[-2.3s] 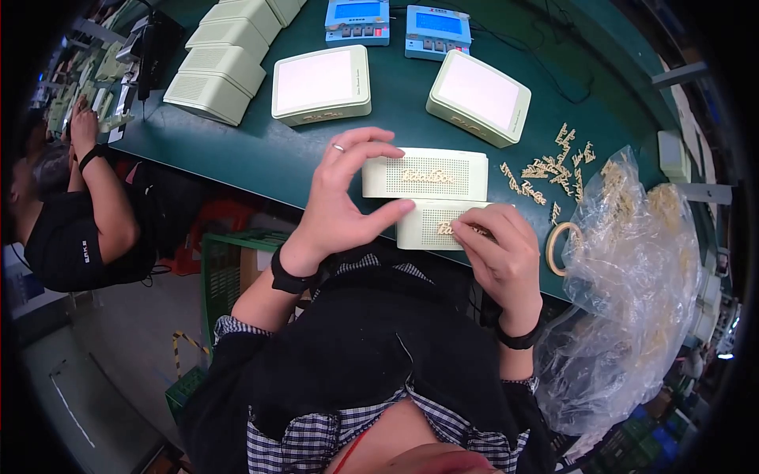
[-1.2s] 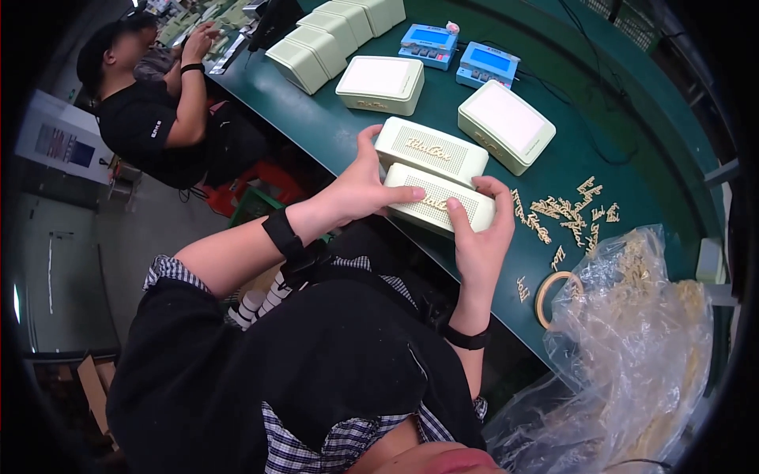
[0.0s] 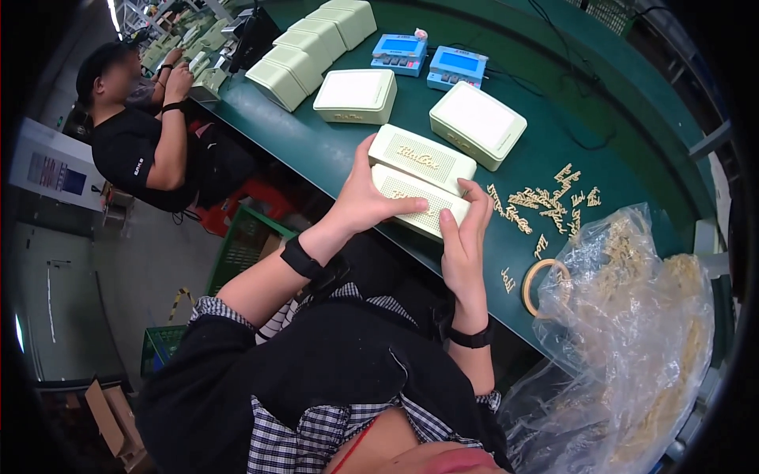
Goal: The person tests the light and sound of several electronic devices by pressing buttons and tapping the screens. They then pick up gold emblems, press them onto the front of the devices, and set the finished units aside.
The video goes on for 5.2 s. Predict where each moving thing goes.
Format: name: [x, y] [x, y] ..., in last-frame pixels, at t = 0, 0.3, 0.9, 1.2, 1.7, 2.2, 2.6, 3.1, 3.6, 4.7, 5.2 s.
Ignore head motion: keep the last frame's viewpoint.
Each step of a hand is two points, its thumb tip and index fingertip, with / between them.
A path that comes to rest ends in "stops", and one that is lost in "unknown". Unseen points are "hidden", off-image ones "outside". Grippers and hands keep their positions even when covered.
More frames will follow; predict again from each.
pale green speaker with screen: [423, 158] [423, 158] [423, 158] [425, 163] [364, 149] [356, 155] [338, 175] [350, 180] [355, 181] [339, 147] [339, 147]
pale green speaker with screen: [420, 201] [423, 201] [418, 200] [392, 237] [424, 242] [411, 193] [401, 169] [386, 150] [364, 130] stops
pale green speaker with screen: [478, 123] [478, 123] [478, 123] [478, 123] [478, 123] [478, 123] [478, 123] [478, 123] [476, 120] [358, 105] [367, 155]
gold script emblem: [415, 203] [413, 202] [422, 196] [394, 234] hidden hidden hidden hidden hidden hidden hidden
left hand: [425, 204]/[383, 137] [423, 207]/[379, 127] [412, 177]/[379, 134] [384, 160]/[394, 107] [332, 167]/[336, 142] [336, 180]/[376, 126] [326, 201]/[357, 144] [322, 193]/[375, 155] [329, 193]/[384, 157] [335, 107]/[355, 78] [340, 113]/[381, 97]
right hand: [445, 211]/[460, 183] [446, 214]/[464, 187] [431, 200]/[467, 177] [409, 246]/[432, 217] [425, 290]/[423, 273] [423, 258]/[456, 210] [440, 259]/[443, 221] [423, 242]/[468, 196] [485, 157]/[505, 98] [358, 175]/[392, 87] [390, 187]/[398, 160]

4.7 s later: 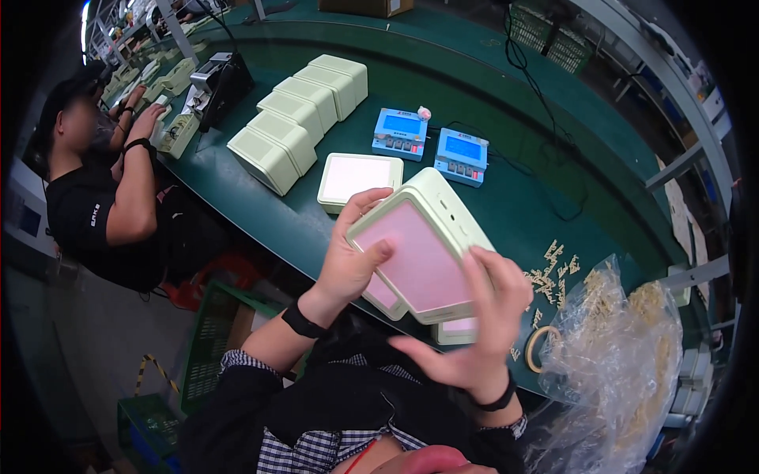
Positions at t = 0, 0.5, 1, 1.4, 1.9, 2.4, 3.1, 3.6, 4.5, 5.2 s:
pale green speaker with screen: [425, 246] [424, 290] [428, 295] [440, 284] [489, 282] [498, 290] [536, 296] [541, 304] [546, 303] [552, 303]
pale green speaker with screen: [359, 180] [359, 180] [359, 180] [359, 180] [368, 181] [344, 177] [347, 175] stops
left hand: [395, 245]/[389, 189] [398, 249]/[417, 213] [417, 263]/[432, 219] [419, 249]/[421, 200] [356, 207]/[371, 164] [360, 207]/[351, 164] [350, 208]/[348, 157] [353, 205]/[343, 152] stops
right hand: [428, 319]/[475, 243] [464, 331]/[434, 278] [479, 321]/[445, 273] [494, 324]/[463, 271] [526, 340]/[506, 281] [517, 349]/[503, 281] [561, 321]/[527, 263] [572, 339]/[549, 274] [576, 334]/[555, 276] [577, 333]/[558, 281]

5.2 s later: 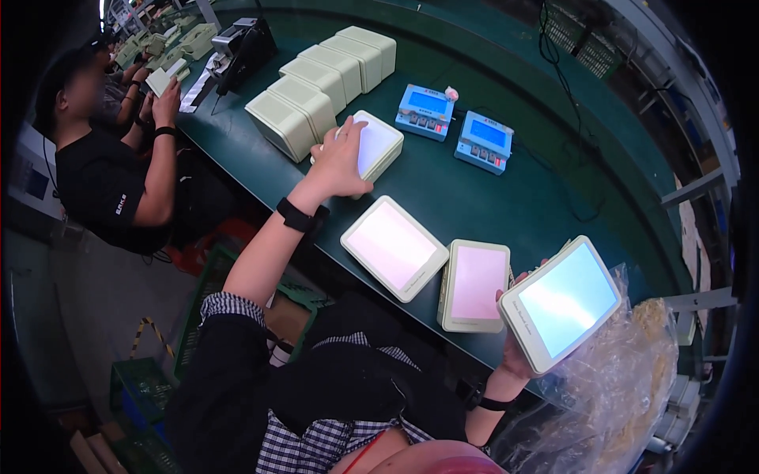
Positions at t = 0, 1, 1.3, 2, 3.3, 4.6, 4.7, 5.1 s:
pale green speaker with screen: [561, 303] [631, 206] [615, 201] [650, 239] stops
pale green speaker with screen: [368, 148] [374, 146] [374, 144] [417, 167] [487, 205] [640, 217] stops
pale green speaker with screen: [280, 124] [280, 124] [280, 124] [280, 124] [280, 124] [254, 135] [251, 136] [292, 160]
pale green speaker with screen: [302, 104] [302, 104] [302, 104] [302, 104] [302, 104] [279, 119] [278, 120] [281, 128]
left hand: [366, 185]/[361, 122] [366, 177]/[355, 122] [359, 180]/[347, 125] [387, 176]/[425, 129] [490, 228]/[471, 157] [276, 110]/[240, 101] [265, 116]/[238, 103] [280, 163]/[269, 127]
right hand: [582, 338]/[568, 282] [642, 198]/[633, 199] [633, 200]/[627, 204] [440, 307]/[451, 220] [518, 260]/[540, 224] [573, 247]/[577, 217] [541, 275]/[542, 246] [522, 285]/[520, 272]

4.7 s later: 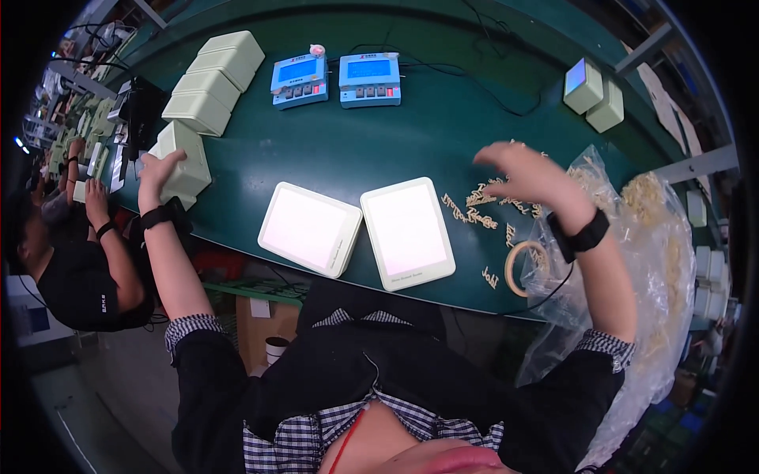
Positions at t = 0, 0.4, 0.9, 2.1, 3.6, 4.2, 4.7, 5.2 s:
pale green speaker with screen: [173, 178] [208, 184] [315, 140] [353, 156] stops
pale green speaker with screen: [189, 152] [184, 163] [304, 90] [322, 111] stops
gold script emblem: hidden hidden hidden [438, 106] [416, 112] [414, 111] [411, 116] hidden
gold script emblem: hidden hidden hidden hidden hidden [441, 110] [446, 129] [452, 153]
gold script emblem: hidden hidden hidden hidden hidden [444, 112] [450, 130] [458, 154]
left hand: [176, 156]/[151, 156] [198, 192]/[177, 166] [283, 153]/[283, 96] [426, 130]/[434, 117] [410, 118]/[405, 107] [409, 117]/[402, 112] [412, 124]/[411, 112] [408, 167]/[408, 161]
right hand: [490, 189]/[480, 157] [477, 206]/[469, 193] [492, 191]/[487, 185] [445, 113]/[454, 93] [417, 123]/[416, 114] [438, 113]/[444, 110] [449, 118]/[449, 111] [422, 154]/[422, 140]

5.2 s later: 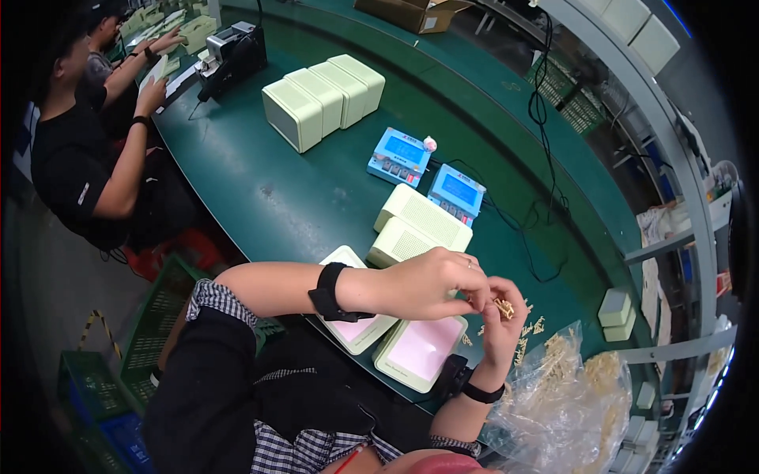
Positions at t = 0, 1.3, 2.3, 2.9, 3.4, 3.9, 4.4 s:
gold script emblem: [503, 308] [458, 235] hidden hidden hidden [481, 216] [483, 224]
gold script emblem: [506, 310] [460, 237] hidden hidden hidden [483, 222] [490, 234]
left hand: [472, 307]/[476, 302] [426, 210]/[421, 199] [428, 227]/[415, 209] [431, 233]/[412, 205] [426, 221]/[422, 209] [448, 212]/[450, 178] [473, 220]/[471, 215]
right hand: [482, 298]/[484, 286] [439, 226]/[439, 220] [439, 226]/[442, 232] [442, 225]/[444, 224] [433, 226]/[442, 222] [448, 227]/[482, 197] [478, 234]/[472, 219]

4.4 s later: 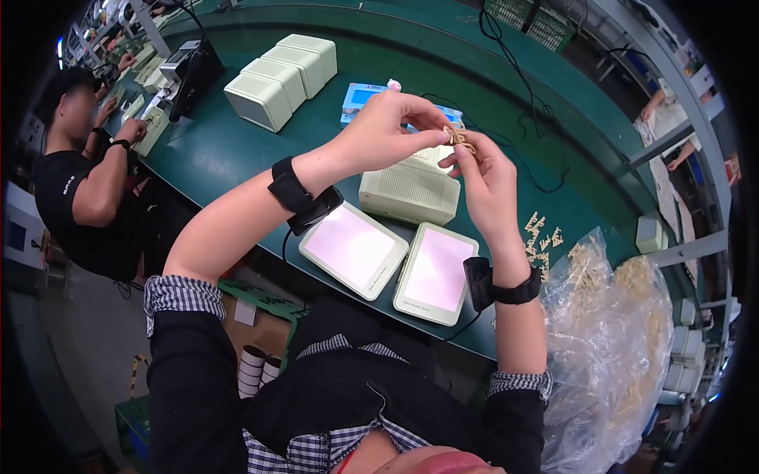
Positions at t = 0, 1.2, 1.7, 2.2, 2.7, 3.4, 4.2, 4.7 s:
gold script emblem: [455, 137] [421, 170] [412, 184] [408, 185] [406, 184] [403, 186] [413, 191] [413, 193]
gold script emblem: [466, 146] [448, 170] [437, 186] [433, 188] [431, 184] [427, 186] [465, 176] [473, 176]
left hand: [443, 136]/[442, 132] [409, 159]/[400, 173] [389, 169]/[375, 171] unknown
right hand: [454, 148]/[445, 137] [424, 178]/[433, 166] [418, 194]/[419, 183] [412, 194]/[414, 183] [413, 190]/[416, 179] [414, 193]/[417, 182] [421, 185]/[449, 182] [422, 191]/[454, 182]

